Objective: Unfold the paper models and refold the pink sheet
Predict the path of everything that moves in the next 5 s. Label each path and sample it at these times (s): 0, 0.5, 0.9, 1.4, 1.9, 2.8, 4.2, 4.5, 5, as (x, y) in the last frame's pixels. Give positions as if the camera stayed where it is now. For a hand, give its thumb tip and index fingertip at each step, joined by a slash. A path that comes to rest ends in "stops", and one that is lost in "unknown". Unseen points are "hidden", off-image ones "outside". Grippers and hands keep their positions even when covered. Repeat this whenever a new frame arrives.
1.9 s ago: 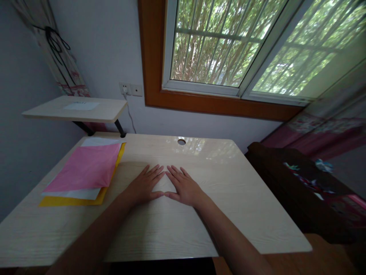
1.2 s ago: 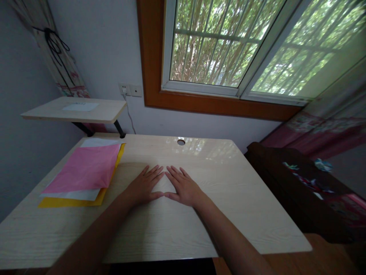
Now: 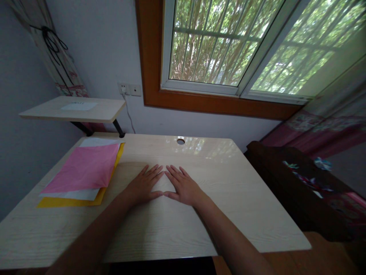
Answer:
pink paper sheet: (85, 167) (85, 167) (85, 167) (84, 168) (81, 166) (168, 160) (168, 173) stops
right hand: (166, 196)/(165, 172) (166, 196)/(165, 172) (177, 174)/(174, 165) (177, 174)/(174, 170) (177, 174)/(173, 170) (201, 159)/(188, 158) (178, 176)/(174, 165) (174, 180)/(174, 167) (176, 182)/(179, 166)

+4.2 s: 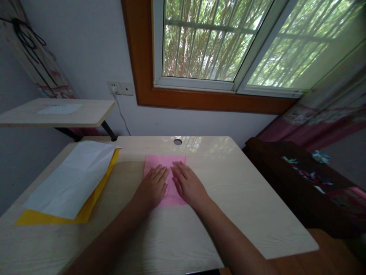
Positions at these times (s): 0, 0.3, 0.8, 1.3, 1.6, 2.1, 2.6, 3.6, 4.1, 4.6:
left hand: (166, 184)/(170, 171) (166, 185)/(166, 171) (157, 180)/(155, 166) (146, 172)/(144, 161) (173, 185)/(172, 171) (157, 177)/(157, 165) (147, 172)/(146, 161) (161, 181)/(162, 169) (161, 181)/(161, 167) (160, 181)/(159, 167)
right hand: (177, 180)/(172, 168) (173, 184)/(172, 170) (175, 186)/(177, 168) (180, 186)/(181, 169) (178, 188)/(179, 171) (177, 188)/(179, 171) (178, 188)/(179, 171) (167, 176)/(166, 165) (180, 169)/(182, 160) (184, 168)/(188, 158)

